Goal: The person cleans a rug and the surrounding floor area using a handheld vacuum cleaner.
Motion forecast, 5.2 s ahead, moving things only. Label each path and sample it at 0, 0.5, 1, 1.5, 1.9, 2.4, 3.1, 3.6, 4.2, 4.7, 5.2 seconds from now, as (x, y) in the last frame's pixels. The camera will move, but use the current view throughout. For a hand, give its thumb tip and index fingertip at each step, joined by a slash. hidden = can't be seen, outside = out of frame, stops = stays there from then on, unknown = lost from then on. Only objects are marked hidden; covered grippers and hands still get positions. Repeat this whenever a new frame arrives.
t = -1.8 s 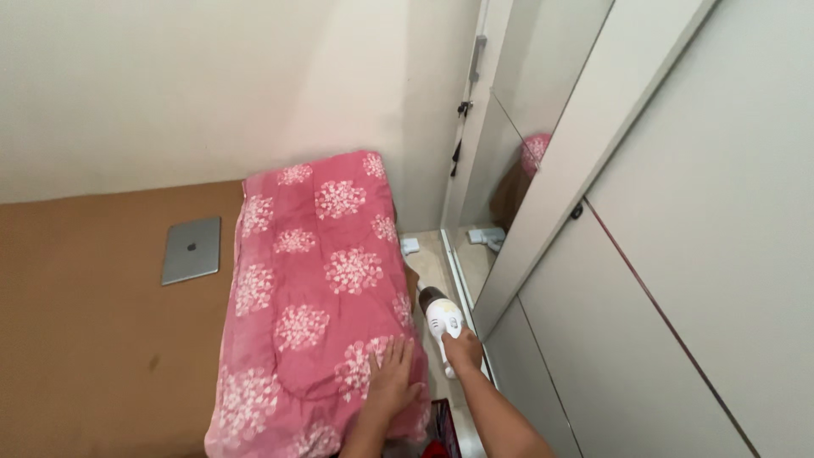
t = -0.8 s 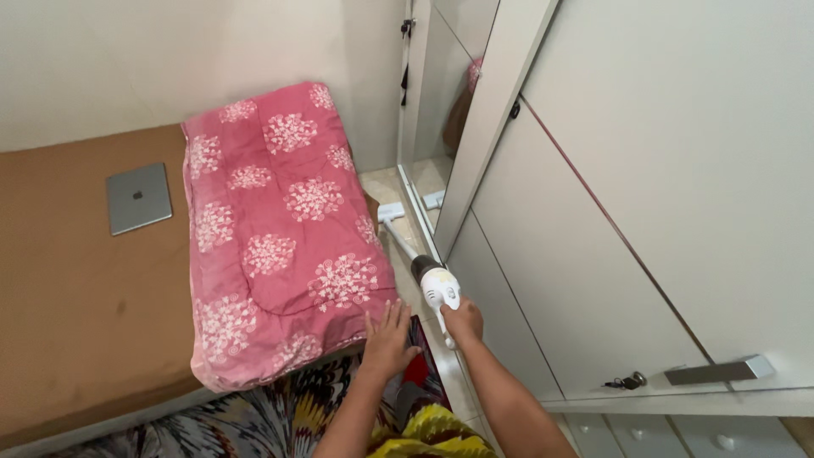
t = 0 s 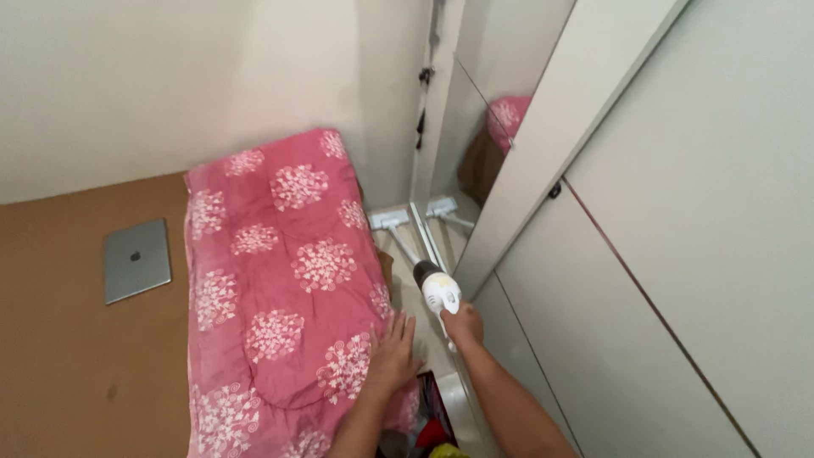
white handheld stick vacuum cleaner: (435, 284) (442, 367) outside outside outside outside outside outside outside outside outside
left hand: (424, 358)/(411, 316) (402, 441)/(411, 389) outside outside outside outside outside outside outside outside outside
right hand: (442, 311)/(455, 308) (447, 411)/(464, 402) outside outside outside outside outside outside outside outside outside

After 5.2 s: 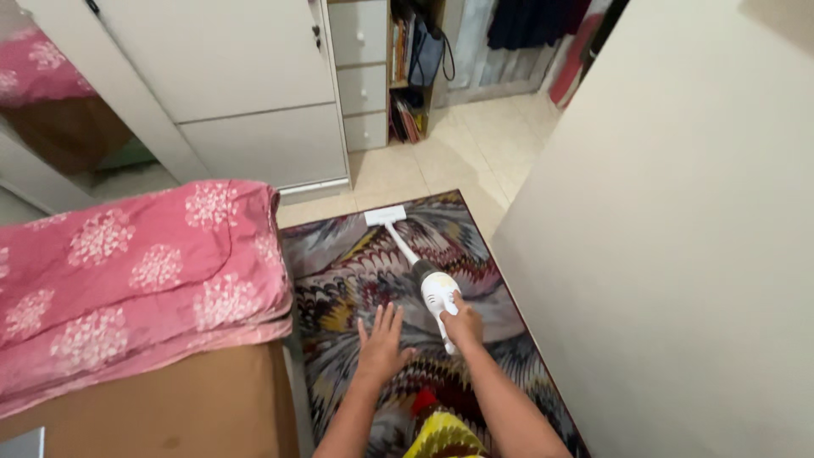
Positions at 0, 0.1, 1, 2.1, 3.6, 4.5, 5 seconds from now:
white handheld stick vacuum cleaner: (434, 282) (430, 267) (449, 336) (436, 288) (453, 287) (458, 351) (454, 329)
left hand: (412, 352)/(399, 307) (413, 337)/(399, 293) (429, 420)/(417, 364) (424, 354)/(411, 308) (431, 349)/(418, 303) (421, 443)/(412, 385) (421, 412)/(410, 359)
right hand: (443, 314)/(457, 291) (440, 295)/(453, 272) (458, 371)/(475, 342) (446, 296)/(444, 318) (466, 292)/(450, 310) (454, 389)/(456, 385) (455, 366)/(471, 338)

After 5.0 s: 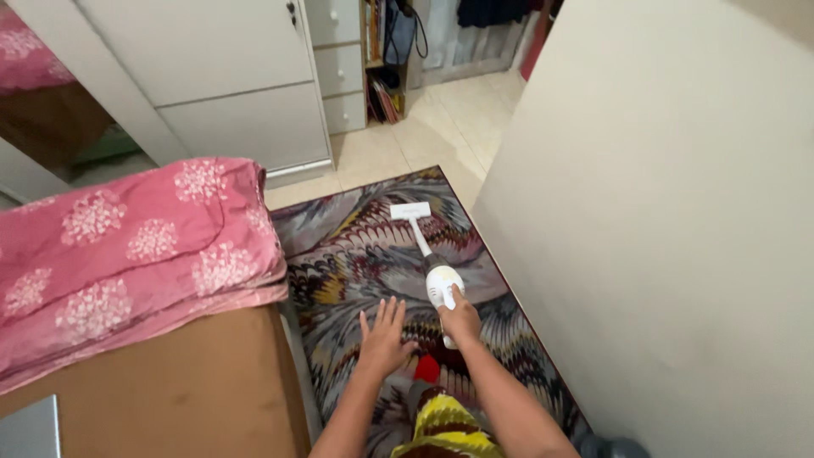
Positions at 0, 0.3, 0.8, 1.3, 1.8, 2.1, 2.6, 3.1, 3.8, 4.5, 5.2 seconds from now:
white handheld stick vacuum cleaner: (440, 276) (438, 227) (455, 243) (489, 310) (505, 291) (509, 276) (488, 210) (477, 202) (479, 298) (404, 398) (373, 416)
left hand: (414, 346)/(401, 302) (413, 292)/(400, 253) (424, 316)/(412, 275) (446, 389)/(442, 339) (475, 369)/(464, 322) (483, 351)/(470, 307) (465, 277)/(456, 240) (446, 268)/(436, 235) (464, 387)/(443, 343) outside outside
right hand: (442, 308)/(456, 284) (438, 255)/(451, 234) (459, 270)/(472, 249) (490, 342)/(507, 317) (511, 323)/(528, 299) (513, 309)/(529, 283) (490, 237)/(506, 218) (477, 228)/(495, 206) (488, 341)/(502, 305) outside/(427, 406) outside/(402, 413)

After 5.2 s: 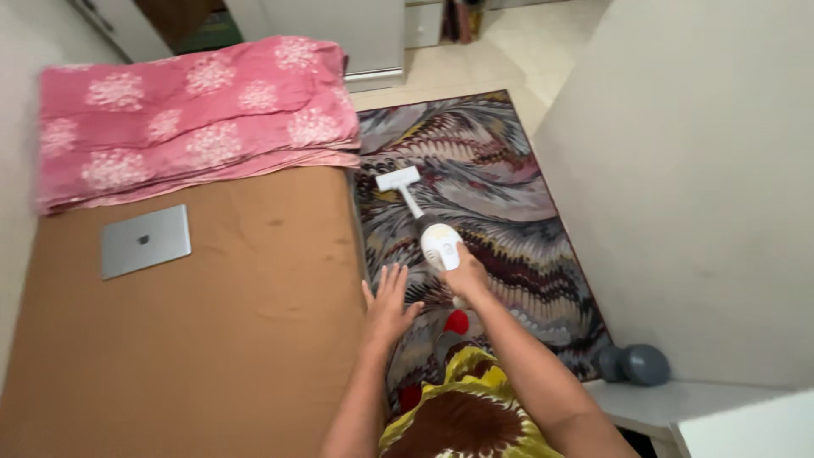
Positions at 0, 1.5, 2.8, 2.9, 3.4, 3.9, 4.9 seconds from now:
white handheld stick vacuum cleaner: (436, 237) (434, 177) (403, 114) (404, 119) (416, 178) (411, 167) (412, 147)
left hand: (420, 305)/(402, 268) (424, 250)/(410, 224) (399, 176)/(385, 155) (400, 182)/(385, 161) (402, 239)/(386, 212) (388, 239)/(375, 208) (396, 209)/(383, 186)
right hand: (441, 275)/(459, 241) (443, 211)/(456, 182) (412, 135)/(420, 117) (412, 143)/(421, 124) (425, 203)/(436, 179) (423, 199)/(431, 170) (424, 174)/(433, 150)

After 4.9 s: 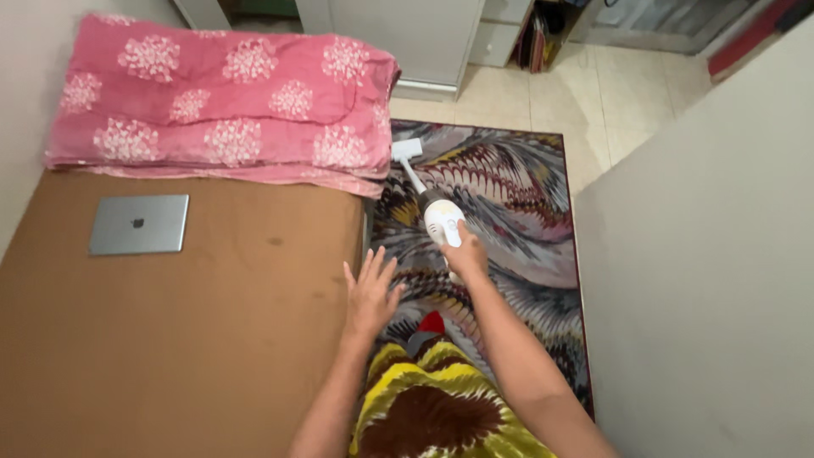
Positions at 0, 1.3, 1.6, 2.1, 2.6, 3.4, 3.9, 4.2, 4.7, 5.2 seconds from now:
white handheld stick vacuum cleaner: (440, 211) (443, 167) (439, 168) (452, 241) (449, 231) (454, 180) (458, 272) (470, 321) outside outside
left hand: (401, 287)/(393, 260) (411, 234)/(404, 210) (412, 240)/(405, 215) (408, 315)/(403, 287) (404, 311)/(398, 282) (419, 255)/(414, 227) (412, 361)/(407, 329) (423, 412)/(419, 377) outside outside
right hand: (444, 245)/(462, 219) (446, 196)/(456, 177) (440, 197)/(451, 179) (451, 267)/(469, 254) (446, 255)/(464, 242) (454, 199)/(469, 189) (458, 310)/(472, 287) (470, 357)/(486, 335) outside outside

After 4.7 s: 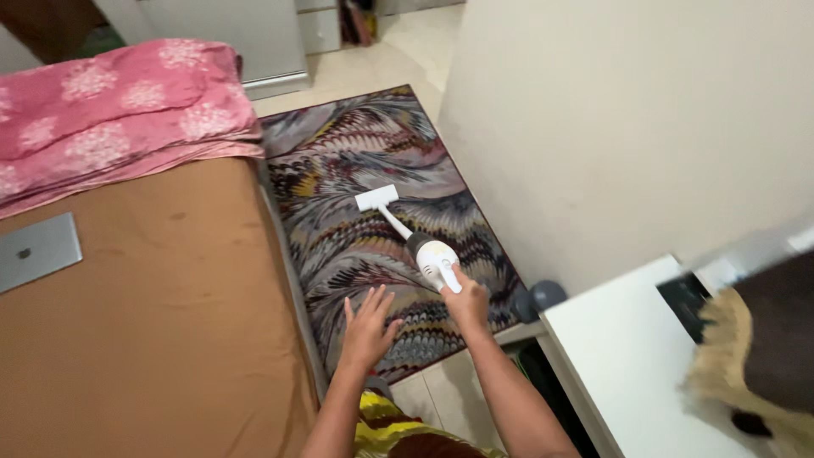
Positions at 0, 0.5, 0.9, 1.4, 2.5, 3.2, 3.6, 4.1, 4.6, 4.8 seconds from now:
white handheld stick vacuum cleaner: (430, 253) (442, 286) (427, 287) (442, 232) (437, 91) (428, 29) (433, 6) (432, 33) (423, 85) (425, 106)
left hand: (399, 321)/(391, 294) (404, 358)/(400, 327) (382, 372)/(378, 339) (404, 297)/(400, 267) (413, 135)/(408, 115) (404, 64)/(401, 48) (418, 34)/(414, 17) (412, 64)/(409, 46) (399, 128)/(395, 108) (404, 155)/(397, 133)
right hand: (445, 288)/(456, 266) (448, 320)/(463, 301) (429, 326)/(445, 302) (443, 261)/(459, 244) (441, 110)/(454, 101) (431, 46)/(442, 38) (437, 22)/(447, 12) (436, 50)/(447, 44) (425, 105)/(438, 95) (430, 128)/(441, 113)

